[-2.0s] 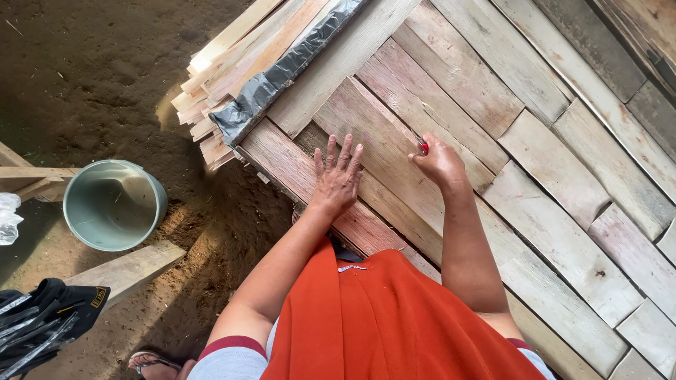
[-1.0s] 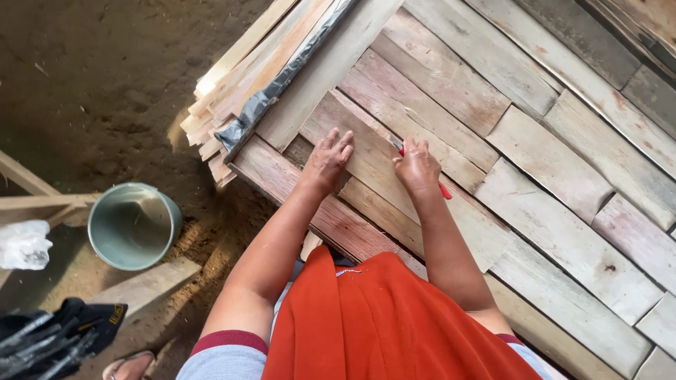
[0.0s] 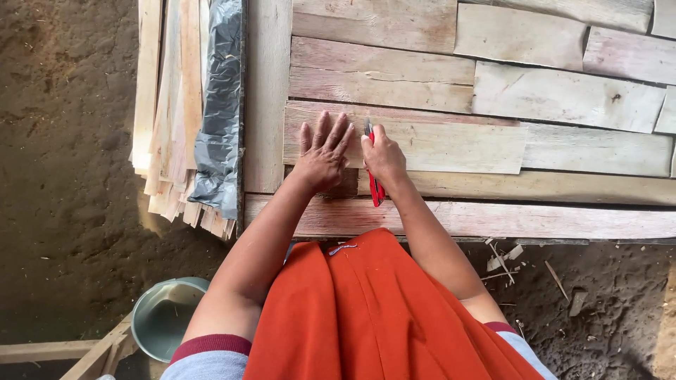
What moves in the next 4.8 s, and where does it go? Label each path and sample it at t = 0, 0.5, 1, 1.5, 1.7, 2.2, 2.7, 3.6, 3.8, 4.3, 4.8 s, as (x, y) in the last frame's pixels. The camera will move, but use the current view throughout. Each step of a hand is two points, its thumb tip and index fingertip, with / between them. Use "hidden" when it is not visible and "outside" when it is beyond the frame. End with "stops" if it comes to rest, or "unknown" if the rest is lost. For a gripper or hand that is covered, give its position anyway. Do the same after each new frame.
red utility knife: (374, 164) (372, 163) (370, 173) (367, 196) (366, 208) (375, 180) (371, 164) (370, 177) (369, 192) (370, 218) (368, 162)
right hand: (365, 139)/(368, 143) (361, 139)/(367, 141) (364, 149)/(368, 152) (357, 173)/(366, 175) (356, 185)/(366, 187) (364, 158)/(372, 159) (362, 140)/(369, 141) (362, 149)/(365, 150) (358, 167)/(365, 169) (359, 195)/(368, 196) (364, 139)/(368, 142)

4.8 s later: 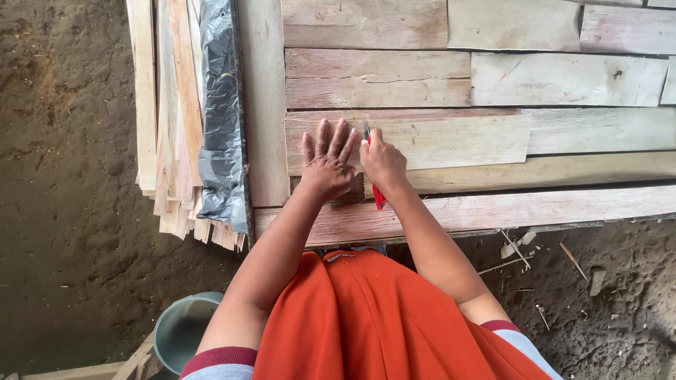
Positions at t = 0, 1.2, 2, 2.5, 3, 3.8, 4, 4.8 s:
red utility knife: (373, 165) (374, 198) (404, 153) (396, 127) (474, 118) (460, 84) (476, 79) (399, 126)
long pale wood veneer strip: (409, 140) (408, 140) (409, 141) (416, 141) (469, 141) (545, 127) (524, 125) (507, 127)
short rectangular wood veneer piece: hidden hidden hidden hidden (385, 129) (397, 110) (368, 125) (370, 159)
left hand: (352, 172)/(354, 132) (354, 173)/(354, 131) (354, 174)/(357, 131) (354, 176)/(340, 132) (377, 128)/(338, 101) (394, 134)/(385, 128) (366, 138)/(345, 129) (390, 202)/(401, 196)
right hand: (366, 142)/(371, 144) (362, 174)/(371, 175) (395, 167)/(402, 147) (390, 155)/(397, 123) (451, 141)/(450, 122) (454, 100)/(465, 79) (469, 93)/(476, 80) (400, 145)/(390, 136)

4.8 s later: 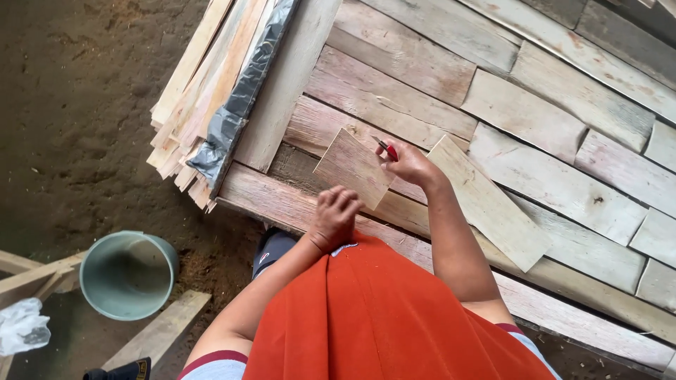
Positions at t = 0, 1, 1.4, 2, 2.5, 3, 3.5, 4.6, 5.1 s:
red utility knife: (391, 152) (365, 155) (351, 170) (344, 168) (352, 170) (363, 156) (373, 144) (373, 139) (374, 144)
short rectangular wood veneer piece: (354, 169) (332, 172) (323, 168) (318, 168) (318, 167) (337, 157) (360, 151) stops
left hand: (352, 210)/(363, 208) (359, 211)/(351, 185) (358, 213)/(350, 187) (359, 212)/(351, 191) (357, 208)/(349, 192) (357, 211)/(348, 180) (370, 176)/(353, 133) stops
right hand: (385, 169)/(379, 157) (366, 168)/(357, 157) (333, 168)/(335, 156) (328, 165)/(326, 157) (332, 172)/(329, 162) (355, 153)/(354, 136) (364, 142)/(371, 138) (360, 134)/(365, 129) (365, 140)/(369, 137)

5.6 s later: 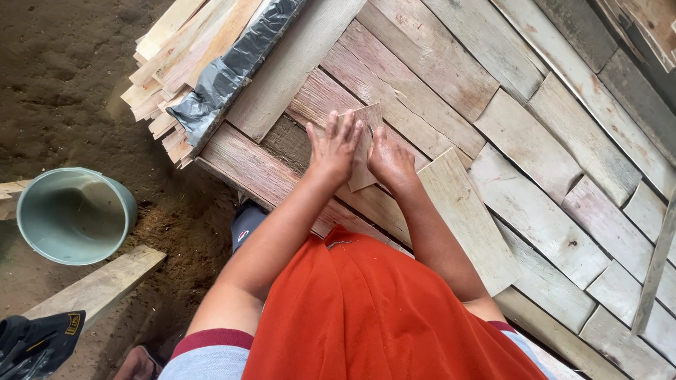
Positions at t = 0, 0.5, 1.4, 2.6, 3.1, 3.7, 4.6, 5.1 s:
red utility knife: (382, 153) (382, 157) (389, 181) (397, 205) (395, 199) (396, 168) (377, 174) (380, 180)
short rectangular wood veneer piece: (361, 147) (361, 147) (364, 148) (366, 147) (367, 149) (369, 150) (357, 153) (333, 151)
left hand: (355, 165)/(358, 129) (337, 153)/(357, 131) (341, 154)/(358, 133) (340, 152)/(356, 130) (340, 151)/(356, 128) (336, 158)/(357, 132) (334, 142)/(350, 110) (261, 135)/(269, 101)
right hand: (374, 145)/(377, 143) (375, 153)/(379, 150) (380, 177)/(384, 172) (388, 200)/(389, 198) (385, 202)/(390, 198) (375, 175)/(398, 169) (352, 183)/(380, 170) (362, 169)/(366, 161)

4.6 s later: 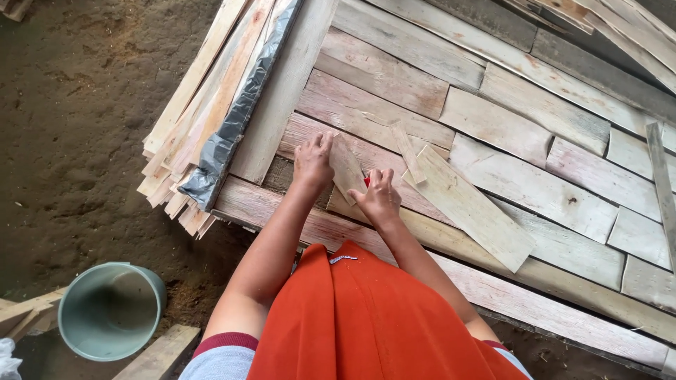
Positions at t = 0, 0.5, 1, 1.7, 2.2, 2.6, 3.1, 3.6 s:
red utility knife: (369, 182) (374, 186) (344, 182) (338, 179) (335, 185) (339, 192) (318, 187) (325, 185)
short rectangular wood veneer piece: (346, 169) (326, 173) (300, 183) (298, 182) (299, 181) (303, 179) (294, 181) (296, 180)
left hand: (325, 165)/(331, 136) (262, 174)/(263, 144) (287, 196)/(272, 177) (301, 197)/(274, 179) (310, 197)/(288, 176) (306, 198)/(296, 173) (303, 204)/(289, 173) (308, 201)/(291, 172)
right hand: (349, 195)/(371, 178) (355, 181)/(356, 174) (326, 183)/(328, 177) (331, 199)/(334, 183) (324, 206)/(329, 178) (329, 207)/(333, 186) (310, 202)/(316, 181) (314, 183)/(320, 181)

